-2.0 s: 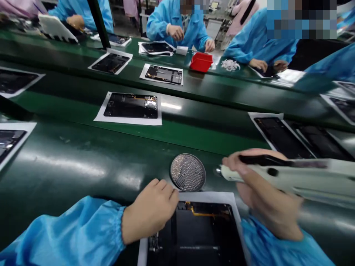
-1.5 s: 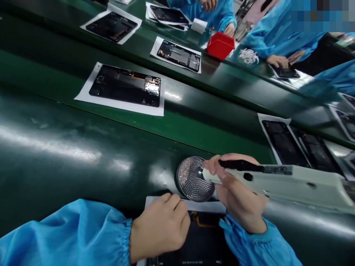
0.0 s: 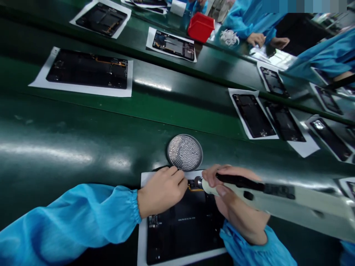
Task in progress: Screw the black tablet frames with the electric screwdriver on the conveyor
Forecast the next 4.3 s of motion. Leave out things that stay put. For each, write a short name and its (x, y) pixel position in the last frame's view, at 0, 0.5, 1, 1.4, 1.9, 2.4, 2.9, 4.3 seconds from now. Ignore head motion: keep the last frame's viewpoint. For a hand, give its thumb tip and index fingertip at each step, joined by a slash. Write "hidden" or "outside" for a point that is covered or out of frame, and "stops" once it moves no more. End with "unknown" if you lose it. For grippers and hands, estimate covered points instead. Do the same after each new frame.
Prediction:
white electric screwdriver: (280, 203) (283, 204) (288, 203) (299, 207) (279, 140) (262, 138) (263, 138) (312, 208)
black tablet frame on white sheet: (184, 222) (189, 225) (196, 227) (200, 228) (206, 224) (207, 223) (208, 225) (209, 230)
left hand: (183, 184)/(181, 185) (189, 195)/(184, 192) (198, 199)/(190, 196) (201, 201)/(199, 191) (207, 207)/(203, 193) (208, 208)/(205, 190) (208, 209)/(204, 193) (210, 205)/(202, 197)
right hand: (217, 183)/(220, 174) (219, 187)/(222, 177) (224, 187)/(228, 181) (232, 189)/(237, 181) (225, 140)/(231, 132) (216, 138)/(221, 132) (216, 138)/(221, 133) (237, 191)/(241, 180)

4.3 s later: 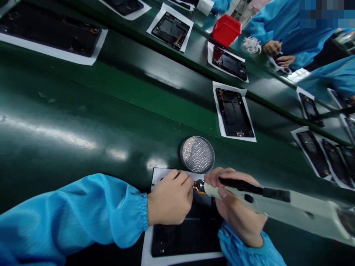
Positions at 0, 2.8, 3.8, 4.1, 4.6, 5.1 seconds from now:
white electric screwdriver: (278, 207) (284, 159) (314, 180) (296, 166) (286, 161) (278, 158)
black tablet frame on white sheet: (189, 220) (140, 76) stops
black tablet frame on white sheet: (234, 112) (201, 97) (200, 203) (200, 203) (200, 203) (216, 205)
round metal screw tray: (197, 154) (197, 154) (197, 154) (197, 154) (202, 158) (213, 162)
left hand: (193, 198)/(188, 190) (184, 103)/(181, 104) (184, 174)/(189, 145) (197, 175)/(199, 144) (196, 182)/(195, 160) (205, 202)/(200, 201)
right hand: (218, 187)/(223, 177) (259, 148)/(259, 145) (272, 162)/(286, 152) (244, 150)/(259, 144) (235, 151)/(247, 144) (232, 150)/(242, 143)

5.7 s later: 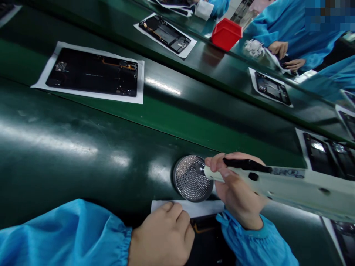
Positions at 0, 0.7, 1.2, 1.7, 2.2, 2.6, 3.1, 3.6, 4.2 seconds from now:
white electric screwdriver: (283, 186) outside outside outside (354, 245) (296, 182) (284, 176) (282, 175) outside
black tablet frame on white sheet: (200, 244) outside outside outside outside (199, 260) (198, 259) (198, 259) outside
left hand: (189, 228)/(184, 228) (195, 217)/(188, 216) (196, 228)/(189, 223) (194, 232)/(187, 225) (194, 237)/(196, 222) (197, 243)/(196, 222) (195, 245)/(196, 221) (194, 243)/(194, 221) (193, 236)/(190, 223)
right hand: (222, 167)/(234, 158) (239, 239)/(246, 231) (233, 240)/(239, 230) (224, 239)/(231, 237) (257, 199)/(274, 191) (230, 164)/(240, 155) (224, 160)/(234, 153) (222, 159)/(233, 156) (245, 249)/(255, 237)

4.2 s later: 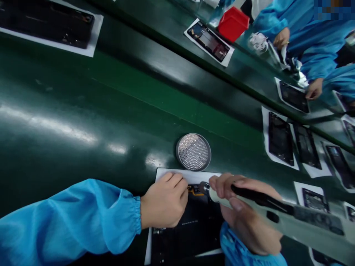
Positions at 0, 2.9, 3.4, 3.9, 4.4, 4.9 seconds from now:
white electric screwdriver: (288, 220) hidden hidden hidden outside (278, 140)
black tablet frame on white sheet: (187, 224) (145, 72) stops
black tablet frame on white sheet: (281, 137) hidden hidden (283, 256) (192, 218) (186, 202)

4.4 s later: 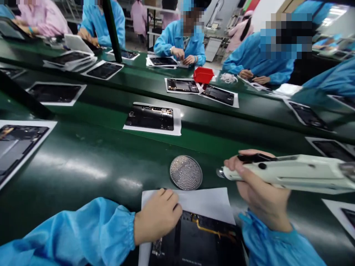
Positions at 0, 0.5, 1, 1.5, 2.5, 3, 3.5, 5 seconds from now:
white electric screwdriver: (288, 174) (232, 153) (226, 152) (240, 178) (248, 211) (243, 210) (247, 212) (234, 153)
black tablet frame on white sheet: (194, 240) (189, 226) (188, 226) (186, 239) (186, 250) (187, 251) (190, 254) (197, 235)
left hand: (176, 212)/(174, 213) (174, 208)/(173, 205) (178, 212)/(175, 207) (178, 201)/(177, 206) (189, 213)/(183, 214) (188, 217)/(183, 216) (193, 220)/(187, 218) (190, 227)/(192, 210)
right hand: (235, 163)/(244, 154) (202, 153)/(204, 147) (197, 153)/(201, 148) (216, 175)/(222, 164) (205, 202)/(204, 190) (204, 202)/(204, 191) (206, 203)/(206, 193) (206, 152)/(211, 147)

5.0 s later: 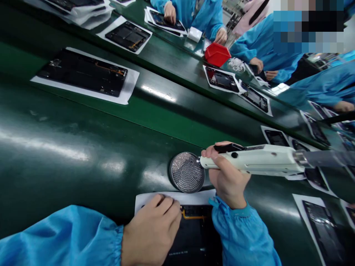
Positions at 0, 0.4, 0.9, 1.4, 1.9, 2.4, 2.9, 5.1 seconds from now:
white electric screwdriver: (252, 160) (249, 159) (315, 206) (285, 262) (283, 261) (283, 262) (310, 253) (319, 185)
black tablet frame on white sheet: (186, 240) (185, 240) (183, 261) outside outside outside outside (204, 108)
left hand: (178, 231)/(182, 211) (179, 232)/(182, 211) (179, 227)/(176, 219) (182, 227)/(177, 220) (183, 230)/(179, 222) (185, 231)/(180, 224) (172, 217)/(173, 213) (234, 140)/(230, 135)
right hand: (213, 153)/(220, 146) (210, 152)/(216, 147) (245, 181)/(254, 167) (209, 224)/(215, 215) (209, 224)/(214, 216) (208, 224)/(214, 214) (224, 213)/(230, 203) (297, 192)/(290, 173)

